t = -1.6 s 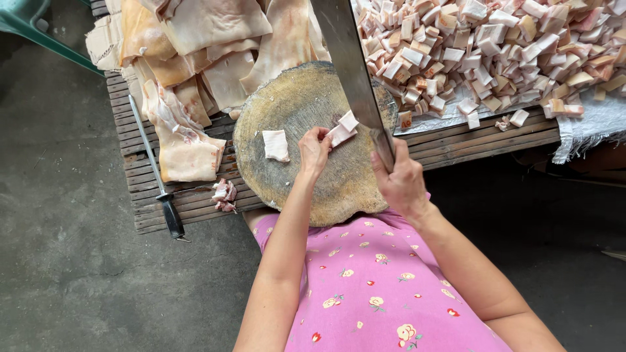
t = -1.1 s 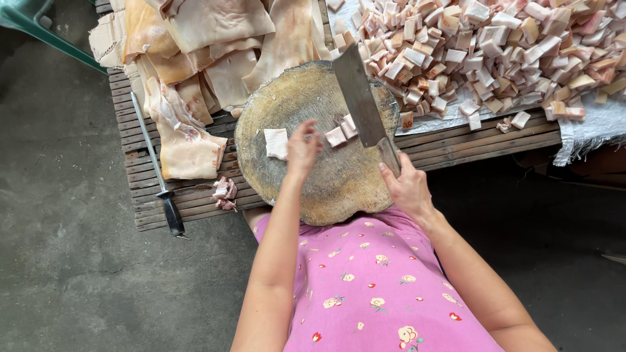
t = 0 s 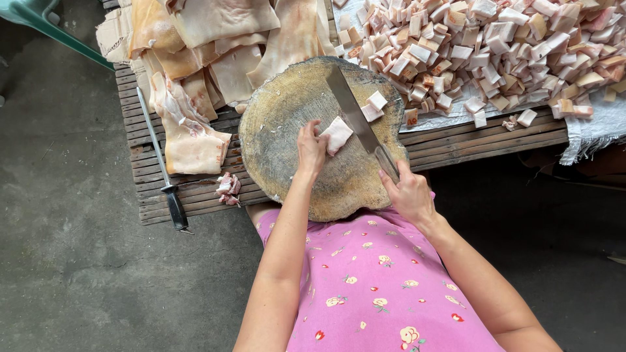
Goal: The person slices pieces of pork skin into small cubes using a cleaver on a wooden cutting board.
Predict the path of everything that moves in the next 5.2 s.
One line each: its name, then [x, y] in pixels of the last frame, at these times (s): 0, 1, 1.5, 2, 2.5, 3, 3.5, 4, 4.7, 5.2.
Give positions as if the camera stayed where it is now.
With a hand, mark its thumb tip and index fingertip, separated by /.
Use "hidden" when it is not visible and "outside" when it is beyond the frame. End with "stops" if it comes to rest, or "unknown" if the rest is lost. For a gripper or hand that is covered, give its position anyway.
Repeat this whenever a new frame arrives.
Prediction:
steel cleaver: [355, 115] [331, 118] [359, 109] [340, 118] [343, 92] [322, 101] [309, 133] [372, 134] [405, 75] [353, 111]
small square of pork skin: [336, 135] [333, 137] [340, 134] [342, 150] [337, 167] [330, 146] [320, 149] [330, 141] hidden hidden
left hand: [326, 136]/[319, 122] [323, 136]/[318, 131] [342, 140]/[332, 126] [342, 142]/[337, 131] [332, 157]/[320, 136] [322, 159]/[308, 137] [327, 158]/[323, 148] [331, 143]/[326, 132] [302, 123]/[302, 113] [225, 168]/[193, 160]
right hand: [381, 173]/[392, 164] [361, 166]/[370, 156] [380, 170]/[391, 160] [365, 168]/[379, 164] [367, 144]/[376, 140] [363, 174]/[372, 160] [346, 179]/[355, 172] [405, 172]/[419, 167] [419, 143]/[430, 142] [374, 160]/[388, 151]

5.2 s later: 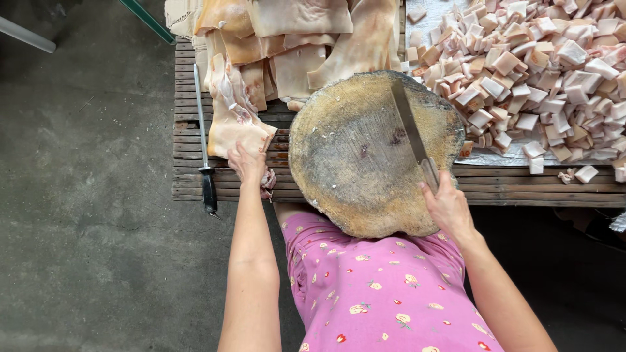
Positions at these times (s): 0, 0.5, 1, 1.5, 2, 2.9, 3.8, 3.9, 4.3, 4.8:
steel cleaver: [411, 129] [420, 130] [421, 121] [466, 131] [369, 136] [360, 123] [364, 152] [367, 148] [442, 143] [467, 154]
large slab of pork skin: [233, 103] [228, 112] [241, 86] [367, 147] [363, 151] [352, 160] [344, 168] [333, 164] [324, 150] [324, 150]
tapered piece of pork skin: hidden hidden hidden hidden hidden hidden hidden [409, 148] [395, 150] [402, 166]
left hand: [264, 155]/[236, 142] [225, 136]/[226, 135] [224, 59]/[222, 48] [325, 136]/[311, 125] [328, 152]/[312, 131] [334, 155]/[331, 143] [317, 158]/[319, 147] [310, 152]/[310, 140] [367, 137]/[364, 115] [387, 177]/[392, 172]
right hand: [422, 183]/[437, 177] [431, 187]/[446, 184] [434, 179]/[444, 178] [458, 186]/[466, 193] [387, 189]/[396, 189] [377, 176]/[390, 172] [385, 201]/[397, 194] [388, 198]/[399, 195] [441, 206]/[450, 204] [460, 210]/[469, 216]

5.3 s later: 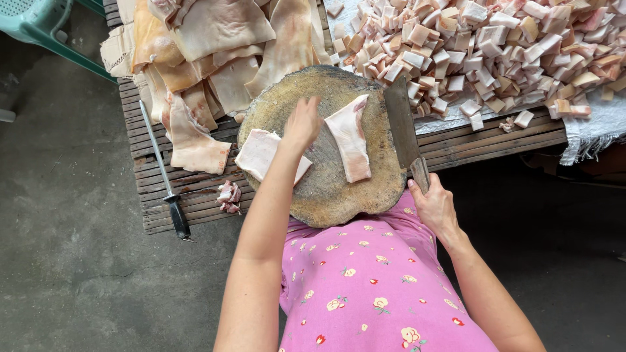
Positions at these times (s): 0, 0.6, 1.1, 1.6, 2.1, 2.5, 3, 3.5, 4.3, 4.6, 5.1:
steel cleaver: [403, 125] [351, 111] [347, 127] [341, 83] [370, 88] [351, 136] [377, 105] [399, 123] [359, 109] [376, 95] [371, 103]
tapered piece of pork skin: [350, 137] [348, 146] [343, 146] [342, 122] [342, 122] [342, 122] [342, 122] [352, 125] [350, 135] [341, 130] [343, 115]
strip of pork skin: hidden hidden hidden [347, 160] [335, 154] [334, 167] [305, 155] stops
left hand: [321, 119]/[317, 98] [333, 132]/[323, 116] [339, 135]/[327, 122] [339, 136]/[332, 129] [328, 139]/[330, 131] [336, 162]/[342, 152] [313, 127]/[310, 117] [335, 150]/[330, 140] [353, 158]/[344, 161] [346, 135]/[344, 128] [320, 138]/[318, 120]
right hand: [410, 182]/[420, 185] [371, 166]/[382, 161] [366, 174]/[378, 168] [358, 131]/[368, 132] [387, 179]/[399, 169] [370, 185]/[384, 181] [393, 171]/[402, 164] [405, 179]/[416, 178] [370, 161]/[384, 156] [386, 142]/[390, 146] [394, 165]/[404, 157]

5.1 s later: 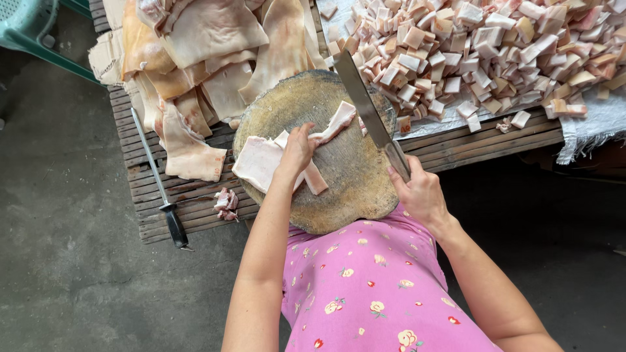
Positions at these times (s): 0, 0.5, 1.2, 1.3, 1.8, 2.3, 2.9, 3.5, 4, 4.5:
steel cleaver: [365, 106] [353, 122] [337, 131] [347, 127] [366, 84] [346, 91] [371, 101] [431, 103] [385, 114] [388, 113]
tapered piece of pork skin: [335, 123] [314, 133] [279, 140] [292, 132] [338, 148] [329, 154] [320, 153] hidden hidden hidden
strip of pork skin: [309, 170] [309, 170] [309, 170] [309, 170] [309, 170] [309, 170] [309, 170] [309, 170] [313, 167] [356, 163]
left hand: [315, 141]/[313, 123] [299, 140]/[296, 134] [293, 130]/[289, 129] [302, 127]/[302, 125] [326, 153]/[323, 151] [325, 155]/[324, 152] [336, 154]/[327, 142] [383, 80]/[376, 52] [299, 150]/[286, 141] [349, 145]/[353, 136]
right hand: [390, 168]/[400, 159] [378, 167]/[389, 158] [366, 176]/[378, 168] [372, 176]/[383, 168] [378, 170]/[389, 165] [374, 172]/[385, 163] [385, 169]/[394, 165] [422, 164]/[426, 171] [397, 173]/[408, 168] [400, 172]/[411, 168]

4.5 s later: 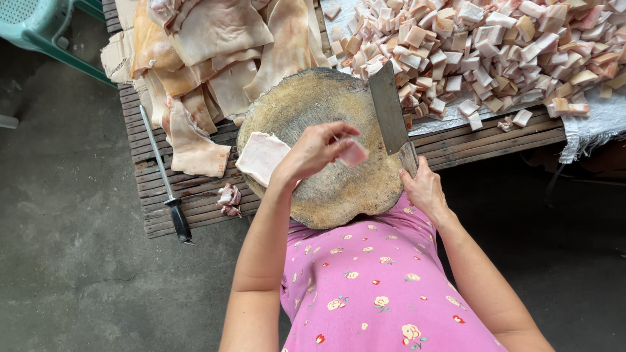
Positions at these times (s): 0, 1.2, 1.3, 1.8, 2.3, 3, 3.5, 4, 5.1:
steel cleaver: [389, 112] [376, 71] [362, 87] [370, 72] [354, 81] [339, 89] [349, 101] [375, 128] [330, 124]
large slab of pork skin: [263, 158] [263, 158] [263, 158] [263, 158] [263, 158] [263, 158] [263, 158] [273, 163] [318, 149]
strip of pork skin: [350, 150] [334, 134] [334, 136] [331, 135] [328, 135] [326, 139] [320, 142] hidden hidden
left hand: [349, 142]/[354, 134] [322, 148]/[321, 144] [323, 148]/[320, 146] [326, 144]/[326, 140] [329, 142]/[329, 136] [328, 140]/[328, 133] [332, 144]/[328, 133] [246, 166]/[229, 157] [297, 143]/[289, 134]
right hand: [400, 170]/[411, 167] [389, 148]/[402, 143] [378, 158]/[392, 153] [383, 150]/[395, 144] [377, 155]/[388, 148] [368, 167]/[379, 159] [374, 167]/[384, 161] [414, 172]/[427, 167] [357, 175]/[368, 166]

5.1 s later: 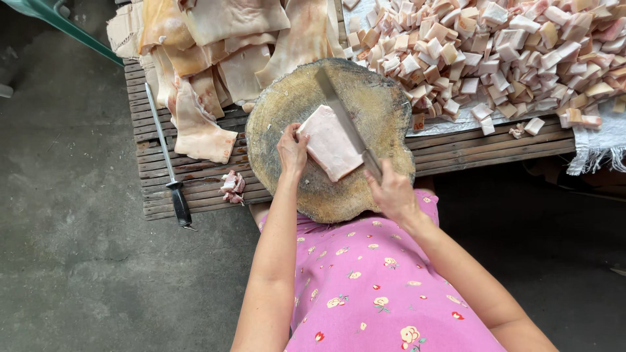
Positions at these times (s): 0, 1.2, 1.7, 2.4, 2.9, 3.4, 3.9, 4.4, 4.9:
steel cleaver: [344, 119] [305, 82] [335, 80] [328, 109] [313, 140] [299, 107] [323, 147] [386, 130] [407, 131]
large slab of pork skin: [331, 143] [334, 157] [326, 154] [318, 145] [318, 163] [310, 156] [310, 159] [289, 157] [289, 157]
strip of pork skin: hidden hidden [318, 133] [318, 133] [318, 133] [318, 133] [318, 133] [335, 137] [339, 139]
strip of pork skin: hidden hidden hidden hidden [317, 140] [317, 140] [317, 140] [330, 148] [328, 156]
left hand: [306, 136]/[298, 125] [320, 139]/[319, 132] [303, 146]/[313, 133] [293, 138]/[283, 123] [304, 145]/[297, 142] [295, 151]/[298, 139] [294, 157]/[299, 145] [312, 122]/[325, 106] [310, 140]/[306, 136]
right hand: [367, 173]/[378, 165] [333, 131]/[346, 126] [373, 153]/[383, 142] [362, 171]/[374, 163] [346, 180]/[357, 172] [333, 150]/[346, 147] [356, 187]/[367, 181] [404, 187]/[415, 182] [419, 182]/[430, 174]

